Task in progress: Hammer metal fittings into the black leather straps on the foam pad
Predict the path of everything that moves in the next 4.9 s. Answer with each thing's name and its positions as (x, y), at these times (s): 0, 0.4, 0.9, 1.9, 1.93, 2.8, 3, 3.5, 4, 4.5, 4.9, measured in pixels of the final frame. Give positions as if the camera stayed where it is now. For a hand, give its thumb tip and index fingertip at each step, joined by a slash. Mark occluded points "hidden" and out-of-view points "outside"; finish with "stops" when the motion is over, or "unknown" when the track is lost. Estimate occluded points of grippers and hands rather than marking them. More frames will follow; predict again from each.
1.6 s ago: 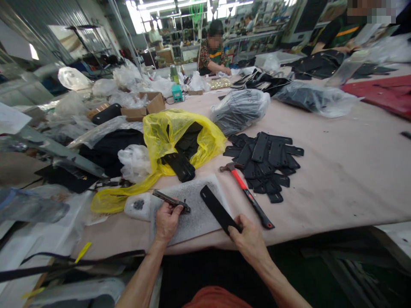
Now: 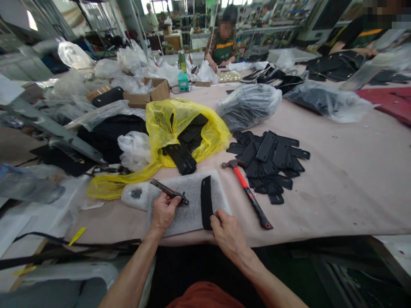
metal punch tool: (169, 191) (170, 191) (169, 192) (170, 191) (170, 191) (170, 192) (170, 192) (172, 192) (172, 192) (181, 178) (182, 179)
black leather strap: (207, 203) (209, 200) (202, 195) (200, 200) (200, 200) (199, 197) (199, 196) (202, 198) (198, 183) (196, 176) (198, 175)
left hand: (180, 196)/(176, 192) (180, 197)/(177, 193) (179, 197)/(176, 192) (180, 197)/(177, 193) (180, 197)/(177, 193) (180, 196)/(177, 193) (180, 196)/(177, 193) (182, 198)/(179, 194) (182, 197)/(179, 194) (190, 184)/(189, 180) (192, 184)/(190, 181)
right hand: (214, 217)/(215, 226) (215, 211)/(214, 216) (210, 208)/(207, 208) (205, 210)/(201, 204) (205, 209)/(202, 203) (196, 212)/(202, 194) (195, 211)/(201, 193) (202, 225)/(201, 194) (198, 201)/(200, 180) (201, 195)/(202, 179) (202, 195)/(203, 177)

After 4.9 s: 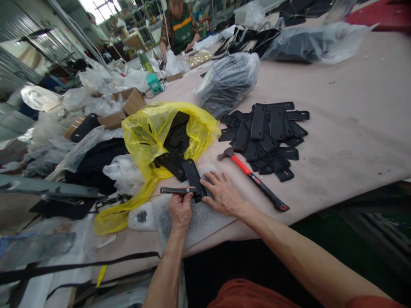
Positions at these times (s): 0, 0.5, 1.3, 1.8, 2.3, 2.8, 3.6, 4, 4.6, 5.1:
metal punch tool: (179, 191) (181, 191) (186, 185) (191, 188) (187, 187) (193, 187) (194, 188) (195, 187) (197, 186) (198, 187)
red and black claw hammer: (253, 177) (253, 177) (253, 177) (253, 177) (253, 177) (253, 177) (252, 177) (250, 181) (237, 182) (245, 178)
left hand: (191, 192)/(188, 188) (193, 192)/(191, 189) (197, 190)/(199, 187) (198, 191)/(201, 187) (197, 191)/(199, 188) (199, 192)/(201, 188) (198, 193)/(201, 191) stops
right hand: (204, 199)/(200, 181) (205, 198)/(201, 181) (205, 198)/(201, 181) (206, 198)/(202, 181) (205, 199)/(201, 181) (205, 198)/(202, 181) (244, 179)/(247, 170) (241, 181)/(242, 181) (242, 191)/(253, 197) (244, 190)/(260, 196)

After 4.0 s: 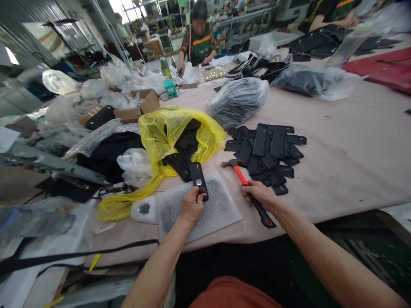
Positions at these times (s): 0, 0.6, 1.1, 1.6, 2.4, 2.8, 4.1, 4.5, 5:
metal punch tool: (200, 187) (201, 187) (203, 187) (202, 187) (192, 180) (183, 183) stops
red and black claw hammer: (249, 190) (242, 186) (249, 184) (255, 182) (249, 190) stops
black leather strap: (199, 181) (199, 181) (199, 181) (199, 181) (198, 180) (199, 182) (230, 163) (247, 150) (254, 148)
left hand: (202, 193)/(204, 192) (202, 194)/(204, 192) (202, 194)/(205, 192) (202, 194)/(204, 193) (198, 188)/(200, 187) (192, 189)/(194, 188) (189, 188)/(189, 188) stops
right hand: (242, 188)/(243, 188) (250, 190)/(258, 197) (252, 190)/(264, 197) (255, 192)/(262, 198) (207, 199)/(203, 190) (208, 198)/(205, 189) (232, 156)/(235, 160) (249, 140)/(253, 142) (192, 169)/(192, 167)

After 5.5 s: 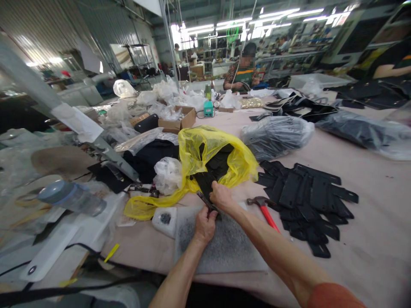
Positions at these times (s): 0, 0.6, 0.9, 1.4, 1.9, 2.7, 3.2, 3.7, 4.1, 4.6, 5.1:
metal punch tool: (208, 204) (206, 203) (208, 204) (218, 205) (218, 206) (225, 206) (230, 206) (230, 210) (231, 209) (228, 205) (225, 204)
red and black claw hammer: (275, 229) (275, 229) (275, 229) (275, 229) (275, 229) (275, 229) (281, 241) (293, 236) (293, 233) (293, 225) (276, 228)
black leather strap: (205, 187) (232, 234) (229, 239) (228, 240) stops
left hand: (215, 212)/(216, 208) (214, 211)/(215, 212) (216, 211)/(216, 211) (227, 212)/(228, 210) (228, 212)/(229, 210) (228, 213)/(231, 210) stops
right hand: (214, 193)/(213, 189) (244, 247)/(239, 234) (240, 255)/(236, 239) (239, 257)/(237, 241) (239, 258)/(237, 240) (266, 242)/(265, 233) (277, 241)/(280, 244) (307, 239)/(319, 252) (303, 239)/(317, 251) (297, 239)/(305, 249) (245, 241)/(244, 220)

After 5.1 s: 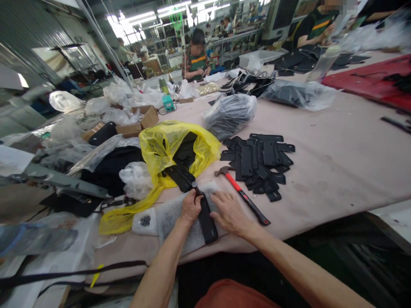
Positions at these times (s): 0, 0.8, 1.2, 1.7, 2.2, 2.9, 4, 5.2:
metal punch tool: (196, 189) (184, 193) (183, 196) (188, 201) (189, 202) (189, 203) (190, 203) (198, 200)
black leather strap: (206, 219) (206, 216) (199, 197) (198, 194) stops
left hand: (199, 196)/(202, 195) (192, 198)/(194, 196) (190, 200)/(193, 197) (195, 205)/(198, 202) (198, 204)/(200, 201) (198, 205)/(200, 202) (199, 204)/(201, 201) (201, 204)/(204, 201)
right hand: (214, 213)/(212, 196) (211, 247)/(204, 214) (202, 222)/(197, 196) (206, 213)/(202, 197) (207, 212)/(203, 195) (207, 211)/(203, 195) (208, 211)/(204, 195) (210, 209)/(206, 194)

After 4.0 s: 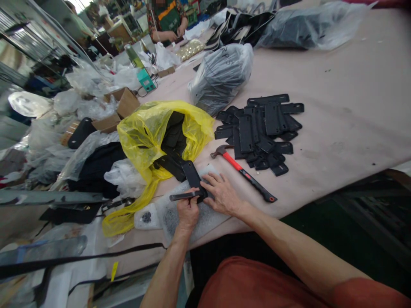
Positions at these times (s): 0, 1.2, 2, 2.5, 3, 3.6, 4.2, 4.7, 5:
metal punch tool: (186, 196) (194, 191) (198, 186) (198, 186) (198, 186) (196, 187) (177, 187) (181, 187) (179, 190)
red and black claw hammer: (243, 172) (243, 172) (246, 169) (254, 147) (314, 122) (241, 174) (241, 177) stops
left hand: (196, 195)/(198, 191) (198, 194)/(201, 190) (198, 195)/(200, 191) (199, 196)/(201, 192) (199, 196)/(201, 194) (198, 196)/(200, 192) (188, 191)/(190, 187) (189, 194)/(192, 189) (187, 194)/(189, 190)
right hand: (206, 200)/(200, 184) (208, 198)/(202, 183) (235, 166)/(239, 175) (245, 184)/(255, 189) (268, 176)/(262, 179) (233, 182)/(231, 172) (205, 199)/(197, 187) (202, 181)/(201, 172) (191, 174)/(193, 174)

